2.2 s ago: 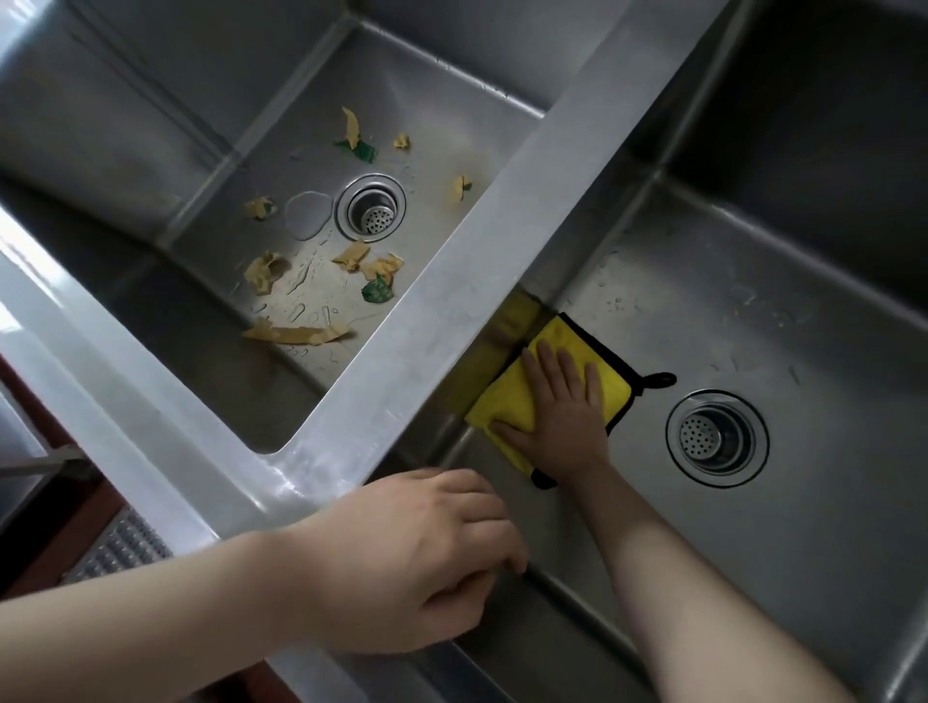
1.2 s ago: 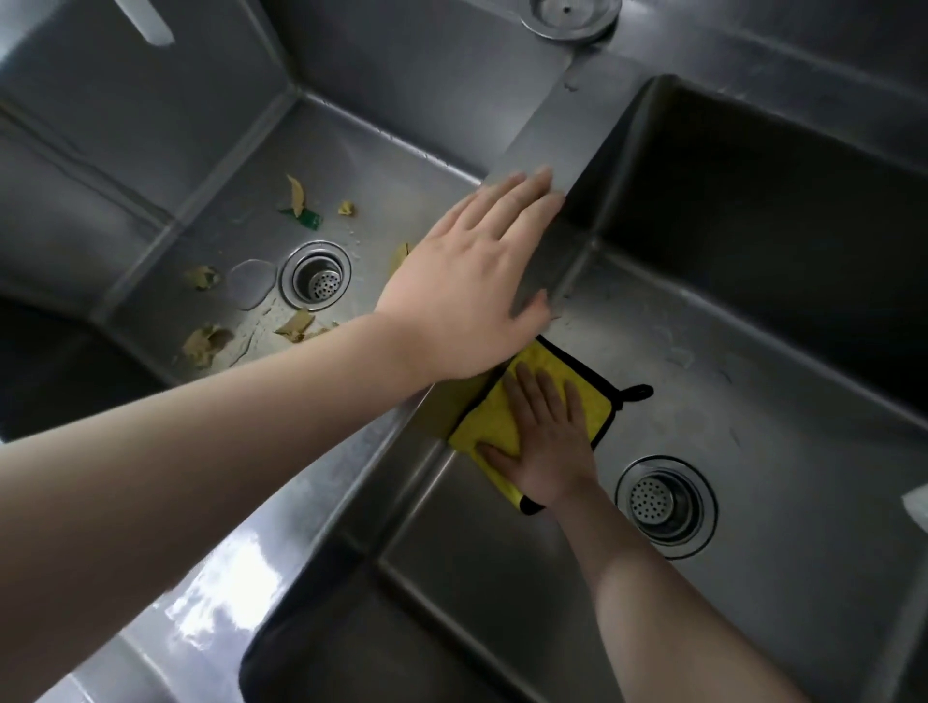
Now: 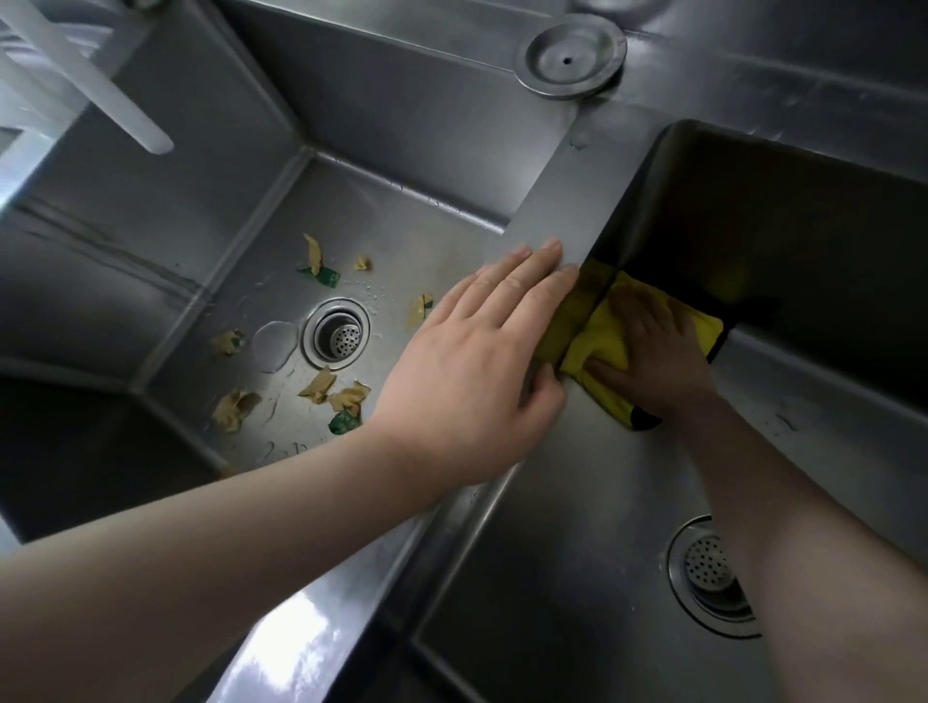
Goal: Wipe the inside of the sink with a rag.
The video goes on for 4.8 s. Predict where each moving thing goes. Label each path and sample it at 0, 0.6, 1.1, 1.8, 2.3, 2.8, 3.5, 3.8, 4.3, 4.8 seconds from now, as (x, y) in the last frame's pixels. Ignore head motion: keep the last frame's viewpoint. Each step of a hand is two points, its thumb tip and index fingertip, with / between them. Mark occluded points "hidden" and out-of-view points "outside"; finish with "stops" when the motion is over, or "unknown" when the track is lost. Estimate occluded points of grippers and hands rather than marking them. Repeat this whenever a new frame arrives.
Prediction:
yellow rag with black trim: (642, 345) (631, 423) (610, 546) (688, 432) (720, 400) (682, 489) (685, 491) (710, 455) (779, 407) (745, 452)
left hand: (546, 362)/(566, 260) (546, 368)/(565, 262) (538, 371)/(564, 267) (531, 366)/(560, 267) (532, 367)/(563, 271) (534, 367)/(565, 270) (588, 474)/(618, 384) (583, 535)/(581, 452) (607, 612)/(615, 491) (599, 614)/(609, 491)
right hand: (588, 363)/(615, 299) (573, 445)/(601, 390) (563, 596)/(568, 515) (635, 464)/(648, 396) (654, 408)/(699, 354) (625, 518)/(651, 464) (636, 524)/(649, 463) (660, 476)/(676, 406) (729, 418)/(753, 356) (704, 469)/(731, 407)

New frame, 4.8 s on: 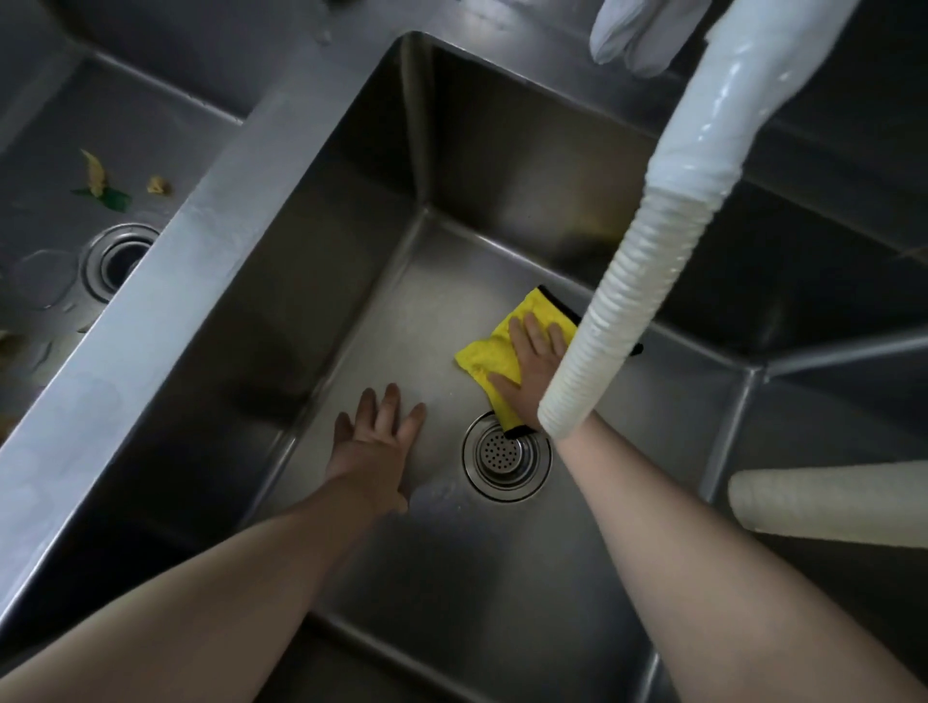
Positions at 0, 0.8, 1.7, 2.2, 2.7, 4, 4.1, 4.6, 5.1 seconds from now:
yellow rag with black trim: (522, 355) (528, 399) (577, 336) (593, 418) (588, 471) (562, 647) (572, 667) outside outside
left hand: (404, 502)/(415, 399) (409, 497)/(416, 398) (405, 501)/(416, 400) (405, 502)/(416, 399) (403, 499)/(417, 398) outside outside outside outside
right hand: (490, 372)/(515, 320) (503, 410)/(517, 356) (556, 348)/(575, 302) (557, 414)/(581, 367) (554, 485)/(565, 435) (559, 615)/(546, 610) (577, 639)/(554, 632) outside outside

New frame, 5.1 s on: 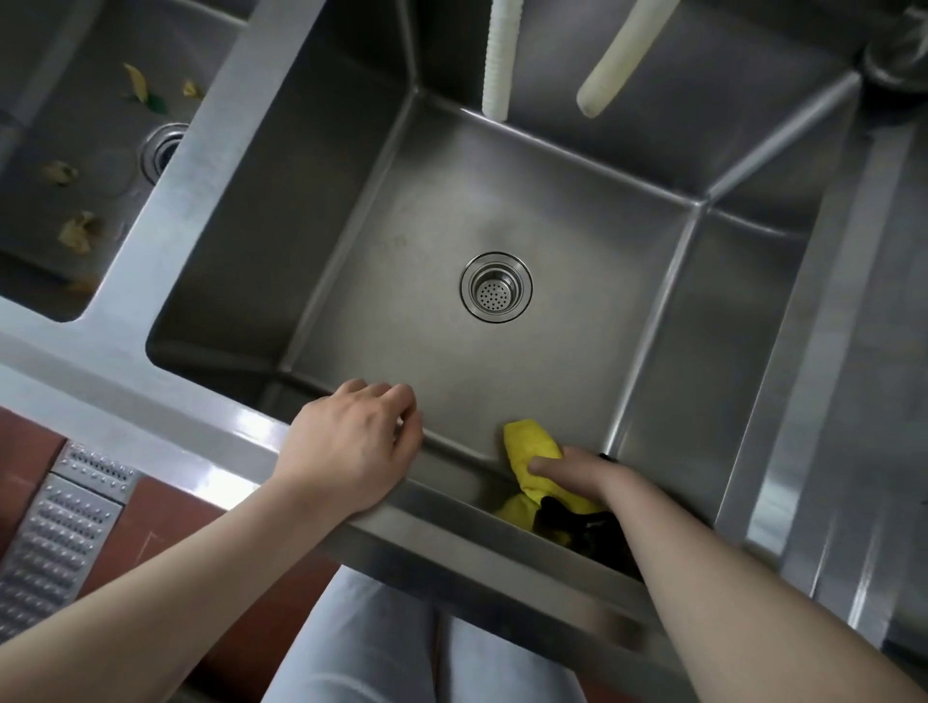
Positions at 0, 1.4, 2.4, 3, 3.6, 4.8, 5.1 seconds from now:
yellow rag with black trim: (552, 481) (504, 481) (528, 493) (473, 471) (466, 460) (445, 455) (449, 448)
left hand: (415, 410)/(397, 426) (398, 420)/(404, 423) (401, 418)/(407, 424) (401, 416)/(407, 427) (402, 416)/(406, 427) (412, 405)/(416, 404) (411, 407)/(414, 401)
right hand: (528, 463)/(536, 463) (471, 462)/(469, 460) (507, 470)/(499, 488) (430, 447)/(433, 438) (435, 437)/(443, 442) (409, 441)/(409, 435) (409, 434)/(418, 433)

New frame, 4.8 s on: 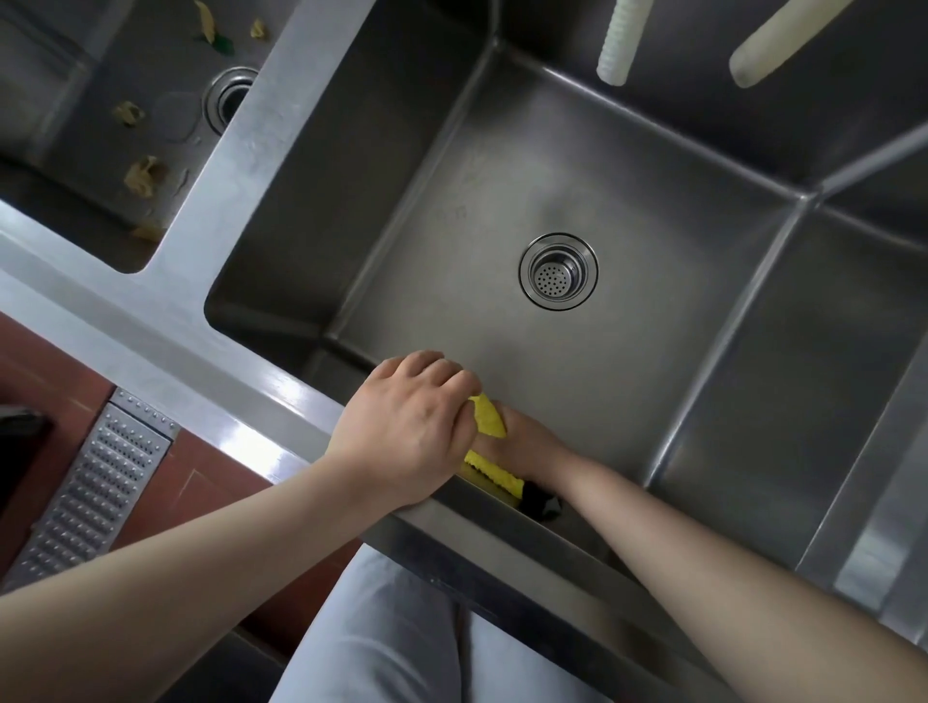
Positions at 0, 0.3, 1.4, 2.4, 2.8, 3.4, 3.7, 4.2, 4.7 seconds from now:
yellow rag with black trim: (493, 449) (496, 440) (485, 421) (433, 405) (426, 403) (424, 396) (419, 391) (363, 369) (355, 367)
left hand: (469, 398)/(470, 394) (468, 401)/(468, 392) (401, 385)/(416, 372) (273, 305)/(272, 211) (273, 304)/(276, 215) (273, 305)/(285, 226) (273, 305)/(286, 227) (261, 299)/(286, 228) (266, 303)/(294, 238)
right hand: (457, 430)/(457, 423) (456, 421)/(464, 421) (455, 399)/(479, 394) (406, 379)/(411, 397) (389, 388)/(415, 372) (392, 379)/(428, 368) (387, 364)/(409, 364) (326, 349)/(343, 357) (319, 354)/(351, 346)

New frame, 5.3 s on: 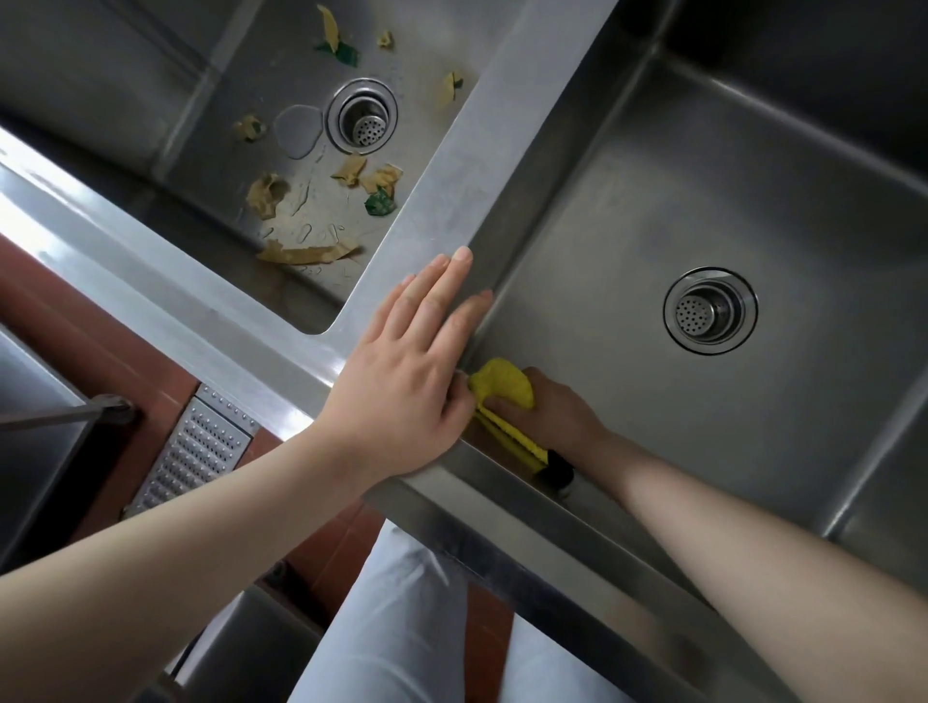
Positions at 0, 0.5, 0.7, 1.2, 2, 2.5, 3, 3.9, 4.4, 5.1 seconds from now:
yellow rag with black trim: (512, 419) (508, 410) (510, 411) (485, 404) (461, 393) (473, 393) (473, 382) (475, 340) (478, 339) (497, 318)
left hand: (454, 375)/(479, 297) (413, 356)/(469, 288) (419, 288)/(444, 221) (439, 262)/(456, 198) (432, 258)/(458, 199) (429, 259)/(457, 199) (427, 258)/(457, 198) (429, 259)/(458, 198) (429, 256)/(459, 202) (440, 269)/(462, 205)
right hand: (485, 399)/(510, 388) (496, 391)/(517, 375) (496, 386)/(515, 379) (461, 375)/(476, 385) (436, 366)/(439, 360) (454, 362)/(463, 353) (458, 358)/(483, 347) (472, 307)/(466, 289) (476, 302)/(479, 292) (499, 269)/(487, 296)

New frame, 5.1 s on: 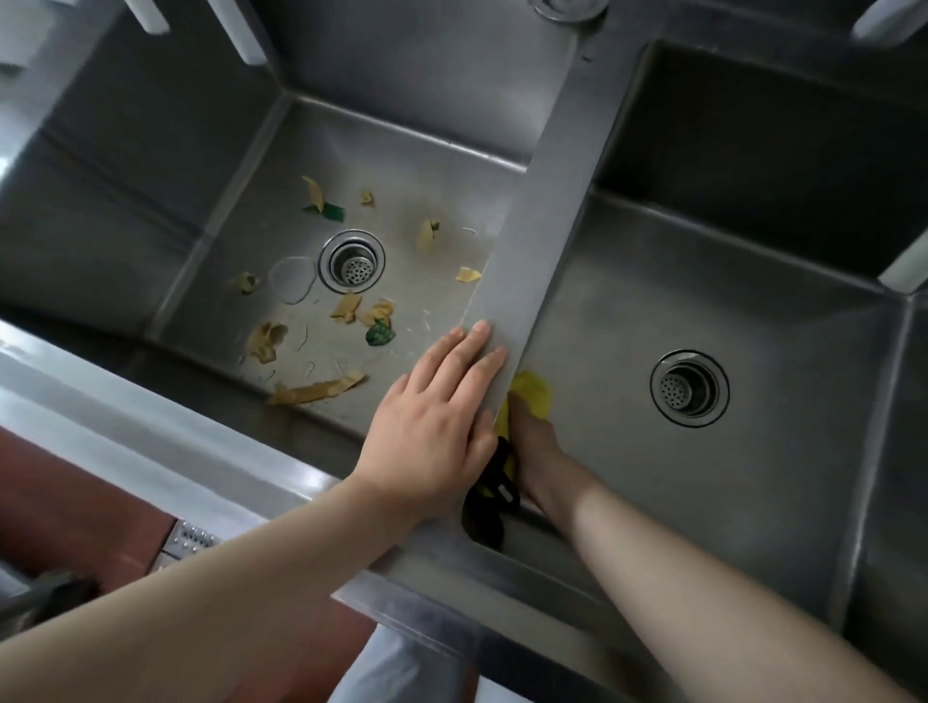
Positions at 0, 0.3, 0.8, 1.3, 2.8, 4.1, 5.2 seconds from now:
yellow rag with black trim: (512, 428) (509, 428) (519, 433) (523, 417) (520, 407) (533, 373) (549, 329)
right hand: (510, 385)/(495, 406) (503, 395)/(490, 412) (520, 387)/(509, 394) (521, 366)/(522, 365) (522, 359)/(514, 357) (559, 323)/(499, 344) (568, 261)/(525, 278)

